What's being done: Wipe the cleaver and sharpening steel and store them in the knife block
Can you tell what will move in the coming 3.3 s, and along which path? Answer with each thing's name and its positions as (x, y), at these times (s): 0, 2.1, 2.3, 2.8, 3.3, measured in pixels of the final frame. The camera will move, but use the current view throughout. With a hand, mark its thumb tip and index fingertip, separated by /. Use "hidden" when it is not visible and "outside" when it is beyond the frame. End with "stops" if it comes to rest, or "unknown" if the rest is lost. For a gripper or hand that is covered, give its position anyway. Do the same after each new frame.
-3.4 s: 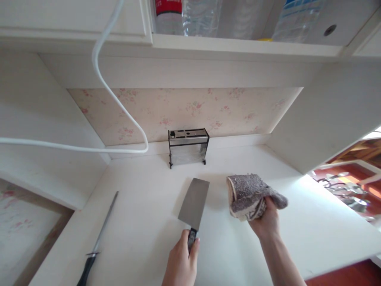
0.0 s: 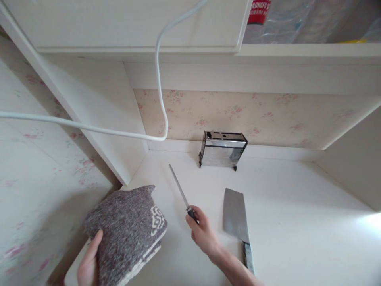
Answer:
black-handled sharpening steel: (183, 195) (188, 179) (179, 179) (210, 191) (271, 214)
gray patterned cloth: (127, 232) (205, 213) (204, 216) (195, 201) (181, 202)
left hand: (110, 234)/(114, 222) (201, 212)/(201, 209) (202, 208)/(199, 204) (191, 191)/(190, 185) (171, 201)/(177, 194)
right hand: (187, 214)/(187, 210) (211, 250)/(206, 233) (210, 252)/(201, 237) unknown

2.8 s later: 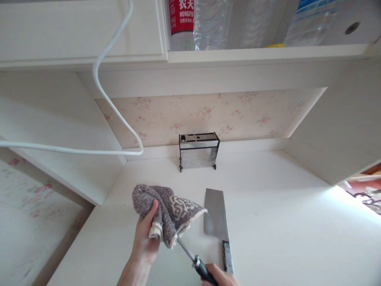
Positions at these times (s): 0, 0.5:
black-handled sharpening steel: (171, 205) (212, 221)
gray patterned cloth: (167, 211) (154, 215)
left hand: (161, 202)/(162, 195) (141, 216)/(151, 207)

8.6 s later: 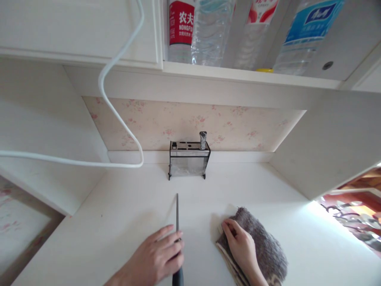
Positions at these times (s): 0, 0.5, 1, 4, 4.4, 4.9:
steel cleaver: (203, 141) (203, 141) (203, 141) (203, 141) (247, 137) (271, 146)
black-handled sharpening steel: (177, 234) (164, 134) (175, 120) (194, 142) (231, 137) (255, 144)
black and metal knife block: (189, 160) (189, 160) (189, 160) (192, 161) (228, 155) (250, 163)
left hand: (177, 254)/(182, 257) (159, 124)/(152, 125) (174, 109)/(168, 112) unknown
right hand: (225, 223)/(222, 225) (226, 224)/(222, 224) (226, 224)/(222, 225) (208, 150)/(208, 149) (247, 149)/(247, 144) (268, 159)/(270, 153)

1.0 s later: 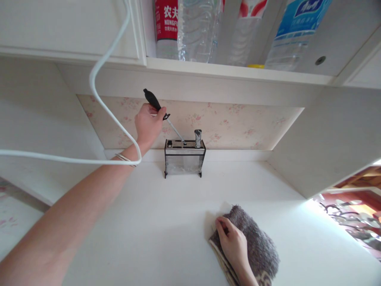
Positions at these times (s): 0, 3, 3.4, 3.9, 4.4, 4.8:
steel cleaver: (198, 139) (198, 139) (238, 135) (264, 144) stops
black-handled sharpening steel: (167, 118) (189, 140) (225, 135) (250, 143) stops
gray patterned cloth: (250, 242) (250, 242) (250, 242) (250, 242) (250, 242) (282, 231)
black and metal knife block: (185, 158) (187, 159) (223, 154) (245, 161) (241, 162) (238, 162)
right hand: (218, 222)/(216, 222) (202, 148)/(203, 147) (241, 148)/(242, 143) (263, 158)/(265, 151) (252, 170)/(261, 163) (258, 226)/(258, 211)

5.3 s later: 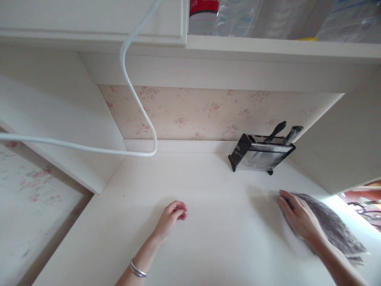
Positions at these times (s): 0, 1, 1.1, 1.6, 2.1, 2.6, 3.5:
right hand: (278, 200)/(278, 193) (188, 213)/(191, 223) stops

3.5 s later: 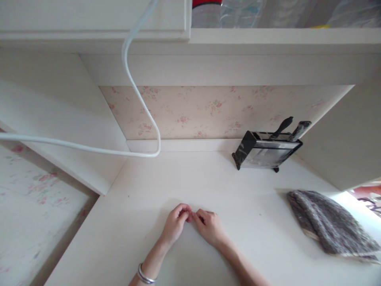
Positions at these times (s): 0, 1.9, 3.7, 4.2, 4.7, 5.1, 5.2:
steel cleaver: (299, 132) (251, 124) (215, 127) stops
black-handled sharpening steel: (280, 130) (235, 122) (202, 126) (202, 126) (202, 124) (204, 116) (207, 104)
gray patterned cloth: (330, 223) (330, 223) (306, 217) (218, 219) stops
black and metal knife block: (266, 152) (226, 143) (200, 148) stops
left hand: (189, 212)/(192, 212) (212, 157)/(212, 134) (174, 209)/(175, 210) (186, 173)/(186, 173) (206, 127)/(202, 126) (208, 108)/(204, 107) (212, 91)/(206, 90)
right hand: (193, 213)/(196, 224) (247, 143)/(247, 134) (283, 213)/(280, 200) (205, 213)/(201, 207) (211, 212)/(205, 217) (212, 213)/(208, 219) (212, 212)/(208, 220)

